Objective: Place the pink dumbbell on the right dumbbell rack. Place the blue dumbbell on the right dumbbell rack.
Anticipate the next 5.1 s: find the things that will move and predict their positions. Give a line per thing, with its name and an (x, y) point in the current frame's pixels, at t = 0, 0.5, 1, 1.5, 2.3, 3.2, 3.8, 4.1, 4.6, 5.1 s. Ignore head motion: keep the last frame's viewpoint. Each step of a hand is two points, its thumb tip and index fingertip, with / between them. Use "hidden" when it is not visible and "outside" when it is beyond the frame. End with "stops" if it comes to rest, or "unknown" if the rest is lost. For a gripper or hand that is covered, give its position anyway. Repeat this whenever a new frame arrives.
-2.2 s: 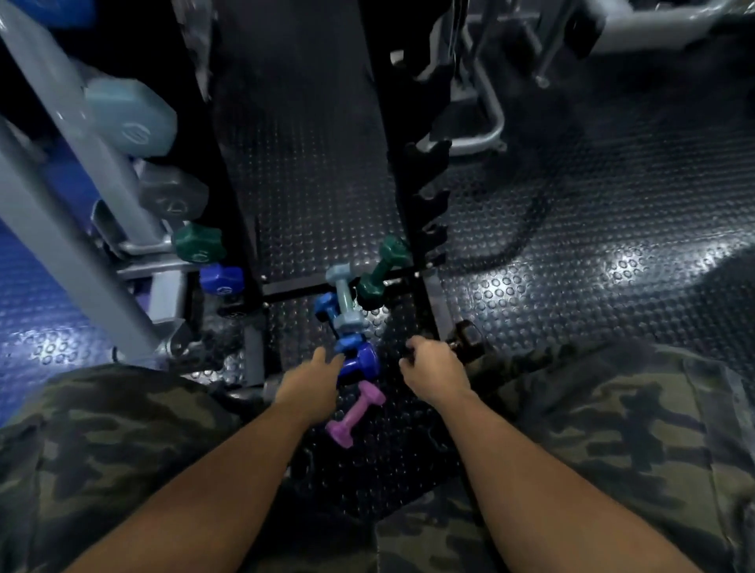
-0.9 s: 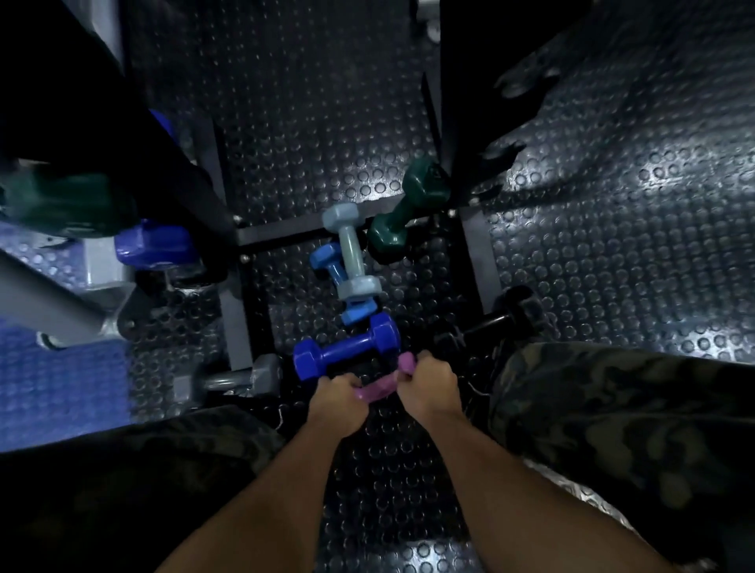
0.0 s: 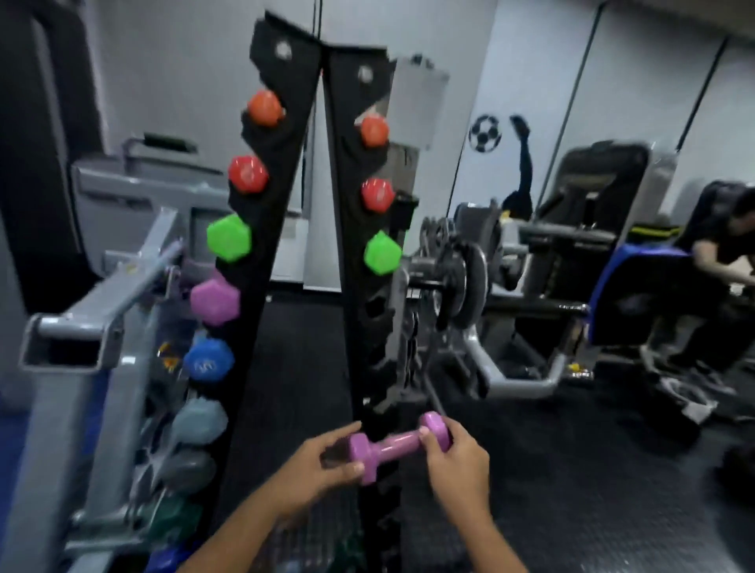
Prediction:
pink dumbbell: (399, 445) (422, 333) (401, 303) (387, 311) stops
left hand: (365, 479)/(360, 431) (403, 386)/(408, 336) (401, 335)/(403, 291) (391, 323)/(379, 289) (378, 362)/(372, 318) outside/(270, 570) outside outside outside outside
right hand: (423, 431)/(427, 422) (440, 323)/(448, 306) (406, 292)/(406, 285) (386, 296)/(382, 293) (391, 306)/(399, 293) outside/(350, 546) outside outside outside outside

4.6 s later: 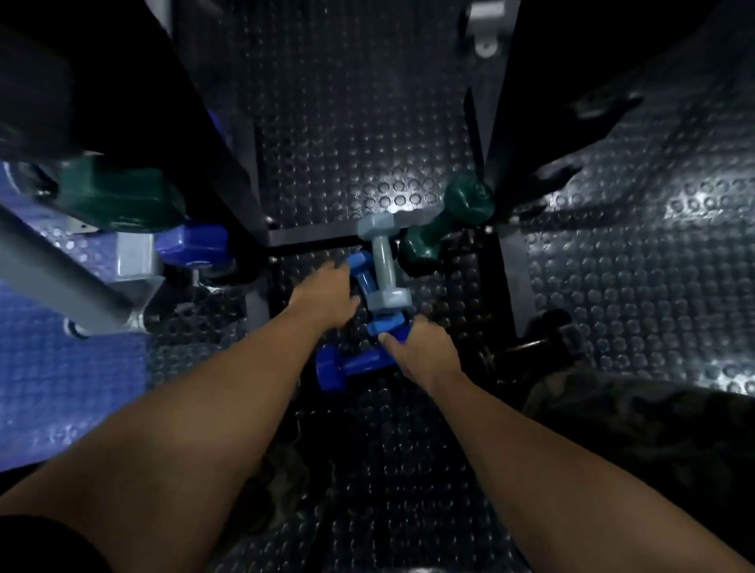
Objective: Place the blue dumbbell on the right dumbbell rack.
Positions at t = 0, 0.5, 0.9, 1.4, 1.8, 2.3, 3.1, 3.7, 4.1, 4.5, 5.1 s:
blue dumbbell: (369, 288) (370, 290) (354, 306) (372, 283) (401, 269) hidden hidden hidden hidden hidden hidden
left hand: (358, 298)/(345, 264) (356, 275)/(356, 247) (340, 273)/(328, 262) (332, 260)/(318, 254) (315, 279)/(293, 279) unknown
right hand: (380, 334)/(410, 335) (366, 324)/(393, 327) (350, 332)/(378, 333) (382, 354)/(412, 322) (446, 423)/(506, 301) unknown

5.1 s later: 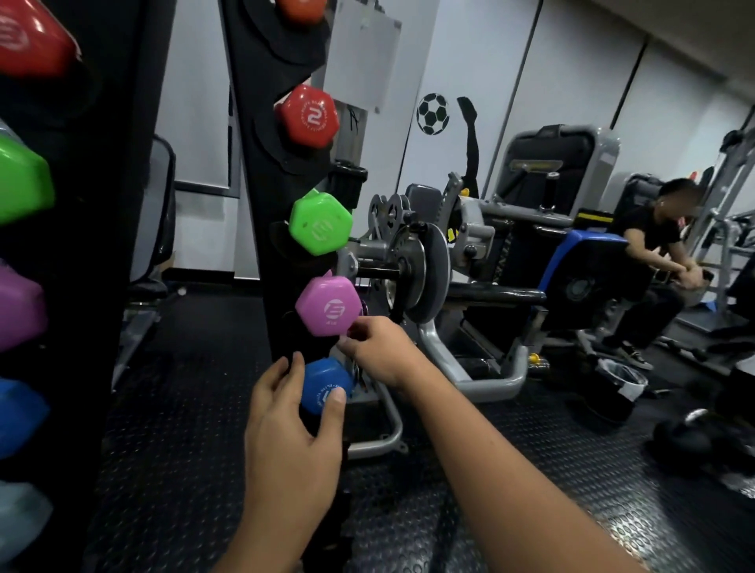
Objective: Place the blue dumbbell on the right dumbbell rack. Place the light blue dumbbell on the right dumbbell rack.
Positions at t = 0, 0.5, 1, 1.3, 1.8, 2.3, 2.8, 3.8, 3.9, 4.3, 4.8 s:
left hand: (342, 389)/(301, 347) (284, 424)/(241, 369) outside outside outside outside outside outside outside outside outside
right hand: (338, 342)/(337, 336) (301, 413)/(317, 375) outside outside outside outside outside outside outside outside outside

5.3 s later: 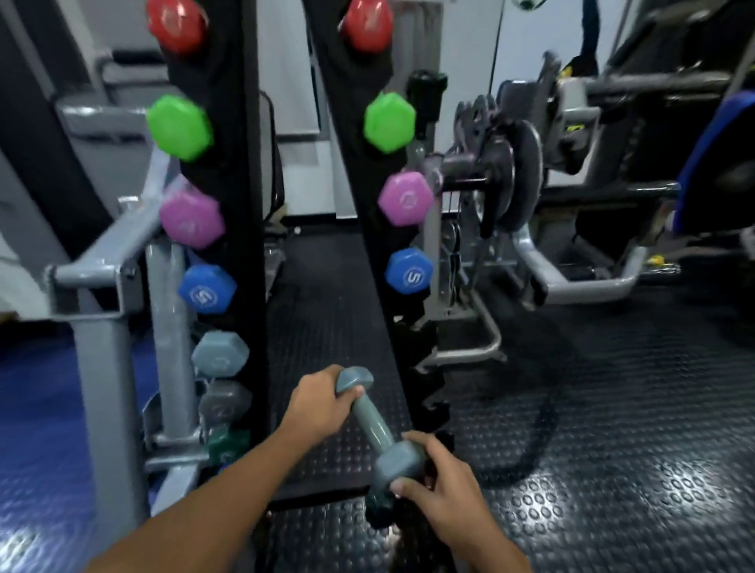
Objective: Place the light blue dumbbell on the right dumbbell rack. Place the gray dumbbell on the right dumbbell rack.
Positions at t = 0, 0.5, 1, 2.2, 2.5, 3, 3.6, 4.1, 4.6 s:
light blue dumbbell: (375, 428) (407, 370) (446, 336) (415, 336) (418, 333) stops
left hand: (360, 385)/(350, 383) (375, 352)/(361, 371) (434, 366)/(417, 354) (426, 377)/(406, 342) (431, 371)/(429, 330) (426, 407)/(427, 352) (285, 546)/(311, 471) outside/(213, 528) outside
right hand: (389, 487)/(400, 439) (466, 384)/(469, 367) (486, 321)/(500, 304) (414, 282)/(400, 272) (419, 281)/(411, 270) (449, 311)/(446, 297) (376, 496)/(383, 456) (295, 568)/(303, 525) outside

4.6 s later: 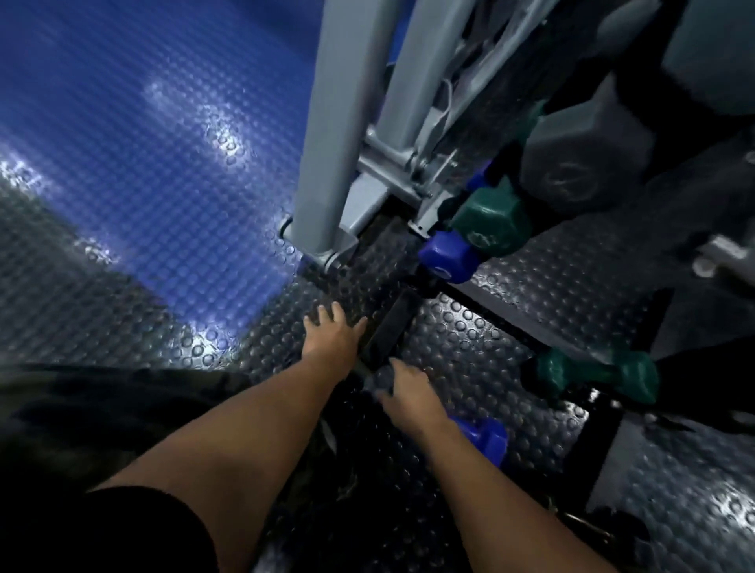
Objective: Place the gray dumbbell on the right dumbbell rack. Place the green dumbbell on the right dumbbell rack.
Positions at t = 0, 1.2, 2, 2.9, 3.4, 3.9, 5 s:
gray dumbbell: (368, 378) (414, 353) outside outside outside outside outside
left hand: (344, 349)/(362, 312) (374, 335)/(382, 307) outside outside outside outside (582, 443)/(550, 388)
right hand: (376, 394)/(391, 369) (423, 389)/(451, 355) outside outside outside outside (666, 511)/(723, 466)

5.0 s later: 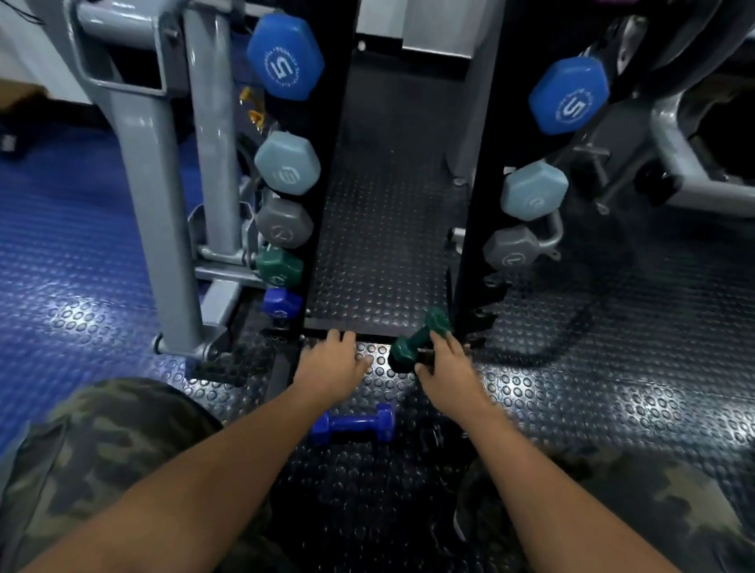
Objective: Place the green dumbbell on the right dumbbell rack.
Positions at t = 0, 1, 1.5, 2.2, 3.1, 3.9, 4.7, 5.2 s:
dark green dumbbell: (419, 339) (419, 339) (419, 339) (419, 334) (419, 346) (501, 328) (530, 279) (523, 276)
left hand: (370, 356)/(350, 340) (370, 377)/(352, 367) (398, 356)/(380, 347) (418, 357)/(400, 350) (391, 364)/(393, 338) (464, 331)/(453, 299) (520, 297)/(490, 302) (520, 321)/(482, 291)
right hand: (419, 365)/(436, 330) (402, 391)/(413, 367) (423, 350)/(437, 333) (430, 338)/(437, 303) (433, 353)/(455, 323) (532, 349)/(568, 332) (557, 271)/(564, 249) (547, 263)/(542, 243)

